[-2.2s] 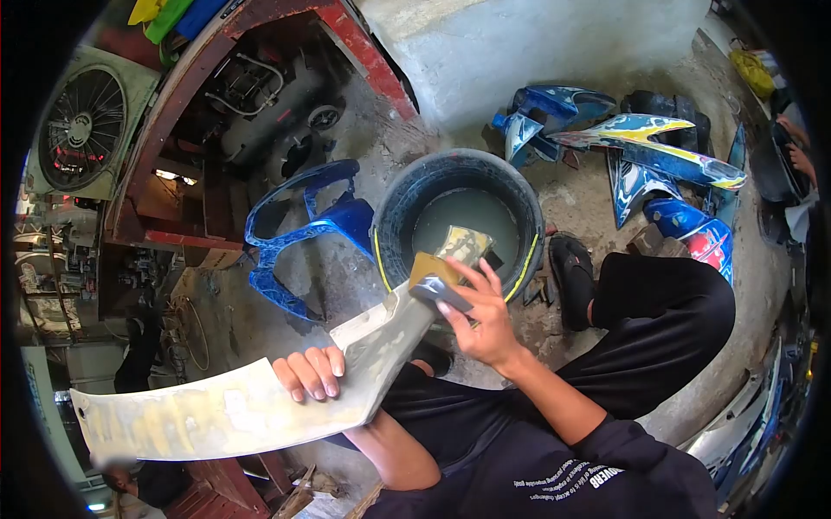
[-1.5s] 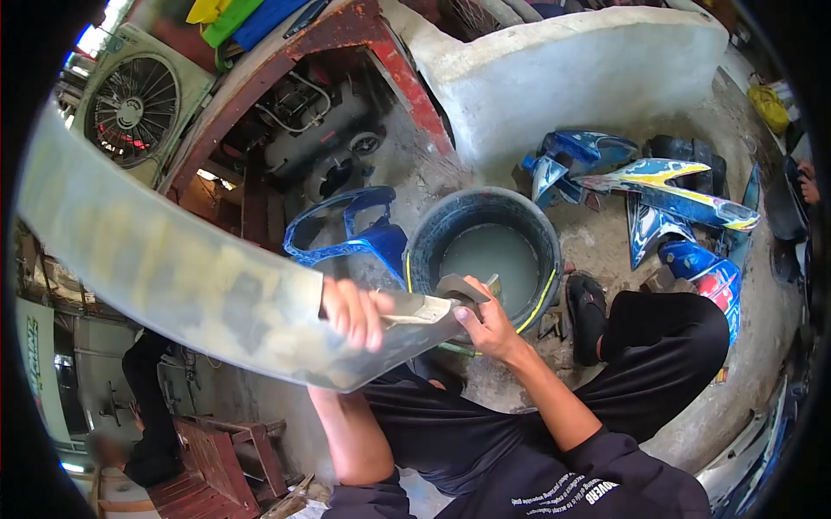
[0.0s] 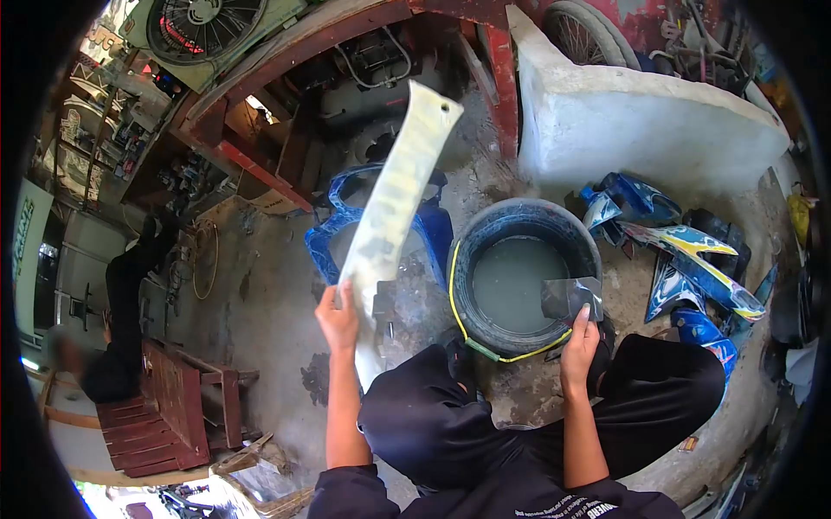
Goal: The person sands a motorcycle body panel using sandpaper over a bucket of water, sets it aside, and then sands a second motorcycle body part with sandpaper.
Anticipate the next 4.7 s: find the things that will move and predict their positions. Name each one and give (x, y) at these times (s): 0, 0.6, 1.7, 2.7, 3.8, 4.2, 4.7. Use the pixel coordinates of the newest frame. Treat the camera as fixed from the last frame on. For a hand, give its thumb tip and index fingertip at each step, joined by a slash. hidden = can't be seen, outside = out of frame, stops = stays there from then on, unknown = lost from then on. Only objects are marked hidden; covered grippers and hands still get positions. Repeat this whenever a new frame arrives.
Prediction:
long cream sanded motorcycle panel: (380, 240) (408, 281) (368, 302) (381, 285) stops
folded gray and tan sandpaper: (571, 300) (567, 299) (556, 298) (564, 304) (590, 302) (596, 304) (598, 308)
red, blue and white motorcycle fender: (626, 205) (626, 205) (626, 205) (626, 205) (626, 205) (631, 205) (651, 207)
left hand: (347, 282)/(347, 289) (378, 311)/(375, 320) (351, 327)/(363, 344) (448, 234)/(453, 228) (595, 188)/(596, 202) (600, 189)/(605, 204) (639, 179)/(627, 176)
right hand: (585, 309)/(564, 317) (581, 306)/(563, 325) (571, 304)/(559, 330) (574, 311)/(559, 332) (597, 309)/(579, 314) (602, 310)/(584, 318) (605, 316)/(586, 329)

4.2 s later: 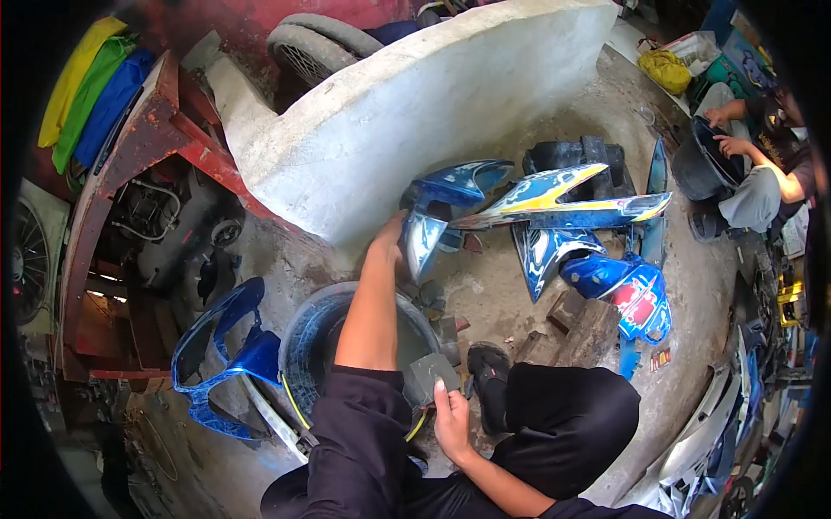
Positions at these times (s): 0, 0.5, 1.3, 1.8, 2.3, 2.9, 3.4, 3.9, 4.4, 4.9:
folded gray and tan sandpaper: (431, 379) (436, 382) (444, 382) (452, 381) (421, 386) (403, 377) (387, 381) (388, 376) (409, 375) (389, 390)
red, blue and white motorcycle fender: (448, 201) (455, 211) (464, 208) (329, 333) (289, 399) (294, 396) (303, 383) (304, 382) (282, 402) (291, 415)
left hand: (402, 211)/(415, 223) (419, 196)/(403, 201) (402, 183)/(406, 216) (186, 391)/(224, 409) (266, 466)/(290, 471) (309, 462)/(326, 474) (300, 437)/(261, 427) (257, 396)/(277, 385) (217, 389)/(234, 382) (284, 345)/(280, 353)
right hand: (440, 383)/(427, 398) (447, 388)/(436, 406) (456, 388)/(440, 402) (460, 386)/(441, 396) (436, 391)/(420, 397) (410, 384)/(406, 403) (393, 387)/(385, 402) (390, 386)/(381, 398) (420, 385)/(402, 397) (400, 400)/(390, 413)

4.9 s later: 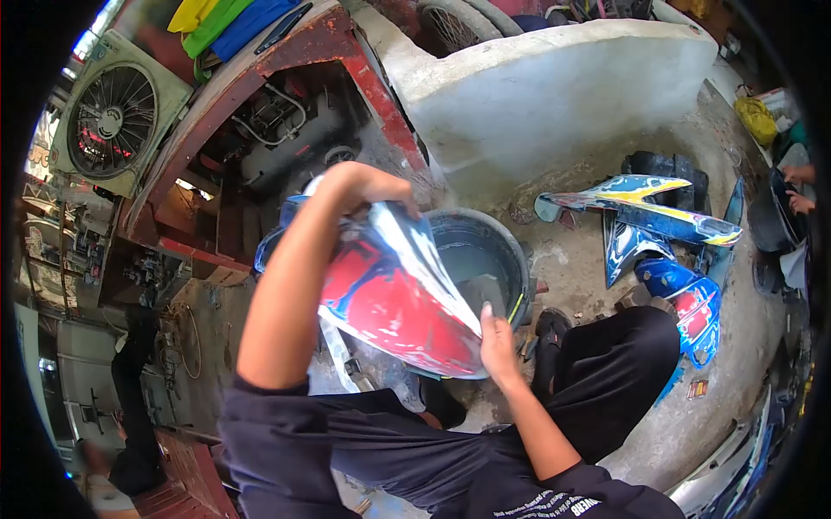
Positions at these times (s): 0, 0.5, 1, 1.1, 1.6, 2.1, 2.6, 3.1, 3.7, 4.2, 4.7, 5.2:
folded gray and tan sandpaper: (482, 297) (487, 304) (483, 286) (483, 278) (482, 271) (480, 265) (425, 295) (401, 281) (404, 297) (415, 313) (407, 268) (419, 330)
red, blue and white motorcycle fender: (387, 292) (426, 284) (413, 278) (417, 279) (417, 281) (418, 282) (416, 280) (415, 278) (408, 281) (416, 272) stops
left hand: (415, 218)/(403, 229) (462, 225)/(447, 218) (384, 293)/(368, 291) (388, 302)/(400, 297) (387, 303)/(403, 298) (383, 303)/(402, 297) (383, 304)/(404, 302) (383, 302)/(406, 305) (380, 269)/(381, 284) (383, 262)/(381, 278) stops
right hand: (491, 306)/(473, 323) (488, 305)/(477, 318) (483, 296)/(479, 300) (482, 287)/(481, 297) (465, 284)/(473, 288) (467, 268)/(473, 265) (429, 323)/(404, 304) (409, 314)/(388, 301) (414, 330)/(391, 317) (431, 327)/(404, 322) (420, 311)/(397, 299) (432, 334)/(408, 333)

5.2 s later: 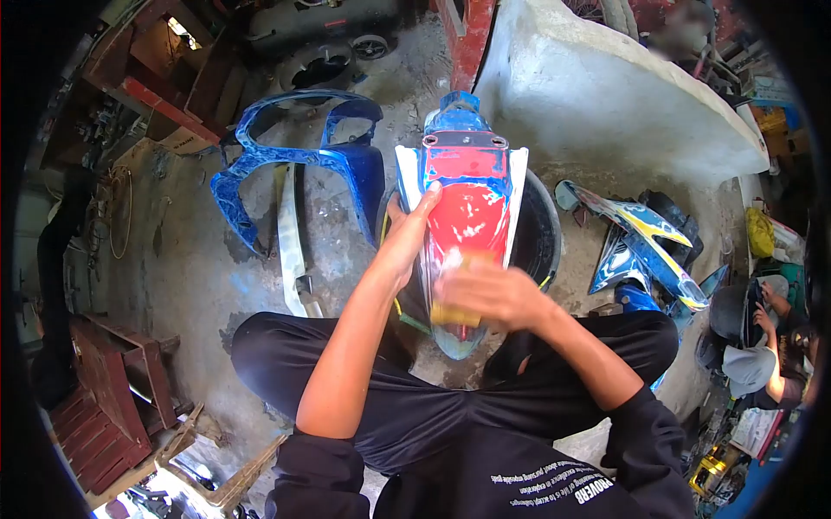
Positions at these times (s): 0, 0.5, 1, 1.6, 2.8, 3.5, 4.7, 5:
folded gray and tan sandpaper: (460, 288) (453, 238) (482, 201) (495, 211) (472, 236) (496, 228) (494, 224) (496, 257)
red, blue and white motorcycle fender: (464, 214) (463, 213) (460, 216) (460, 217) (460, 214) (459, 218) (480, 219) (469, 219)
left hand: (437, 186)/(399, 199) (434, 184)/(398, 199) (433, 185)/(400, 198) (430, 187)/(412, 194) (434, 186)/(399, 197) (435, 186)/(410, 190) (471, 228)/(468, 253) (446, 206)/(446, 225)
right hand: (471, 296)/(446, 288) (459, 270)/(439, 251) (470, 253)/(452, 230) (479, 260)/(468, 231) (444, 277)/(446, 238) (465, 264)/(470, 231) (480, 247)/(478, 210) (489, 271)/(493, 234)

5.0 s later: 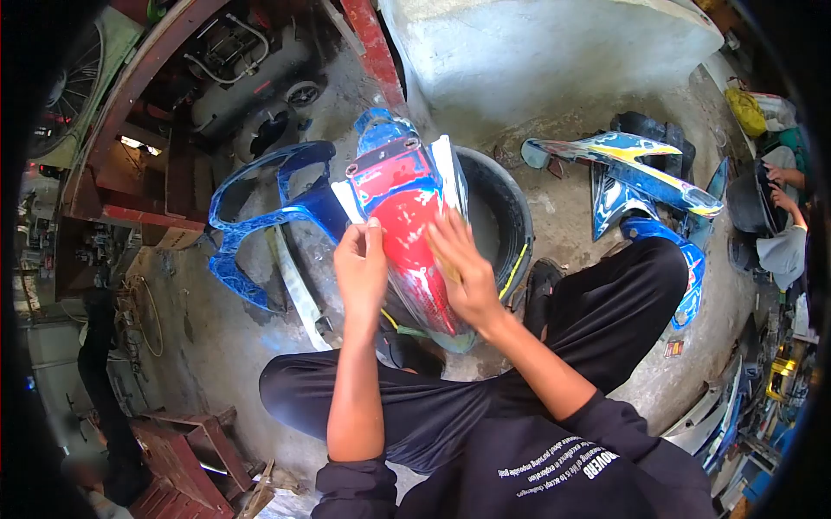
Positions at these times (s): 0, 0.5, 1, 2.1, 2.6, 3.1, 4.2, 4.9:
folded gray and tan sandpaper: (445, 249) (473, 213) (467, 196) (474, 215) (474, 241) (454, 224) (422, 225) (436, 271)
left hand: (380, 222)/(389, 237) (392, 226)/(349, 223) (389, 223)/(364, 210) (387, 223)/(363, 212) (386, 224)/(359, 216) (388, 223)/(361, 214) (389, 224)/(351, 218) (389, 223)/(351, 219)
right hand: (446, 264)/(432, 229) (467, 223)/(466, 193) (459, 183)/(448, 186) (470, 208)/(458, 198) (469, 247)/(470, 214) (450, 236)/(450, 197) (432, 263)/(408, 222) (445, 275)/(414, 256)

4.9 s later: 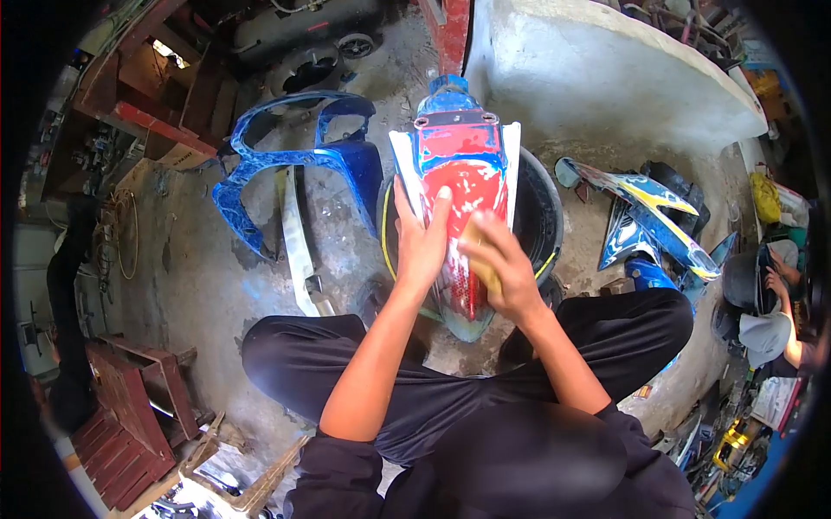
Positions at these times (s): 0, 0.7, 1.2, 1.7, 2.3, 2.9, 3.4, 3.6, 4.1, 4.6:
folded gray and tan sandpaper: (480, 254) (481, 214) (489, 216) (487, 212) (483, 214) (487, 226) (494, 257) (485, 288) (488, 290) (481, 264)
right hand: (484, 261)/(466, 233) (483, 235)/(477, 212) (488, 235)/(480, 216) (478, 240)/(469, 221) (483, 238)/(475, 219) (485, 254)/(479, 224) (487, 281)/(500, 240) (486, 307)/(494, 262) (486, 309)/(496, 271) (483, 296)/(480, 249)

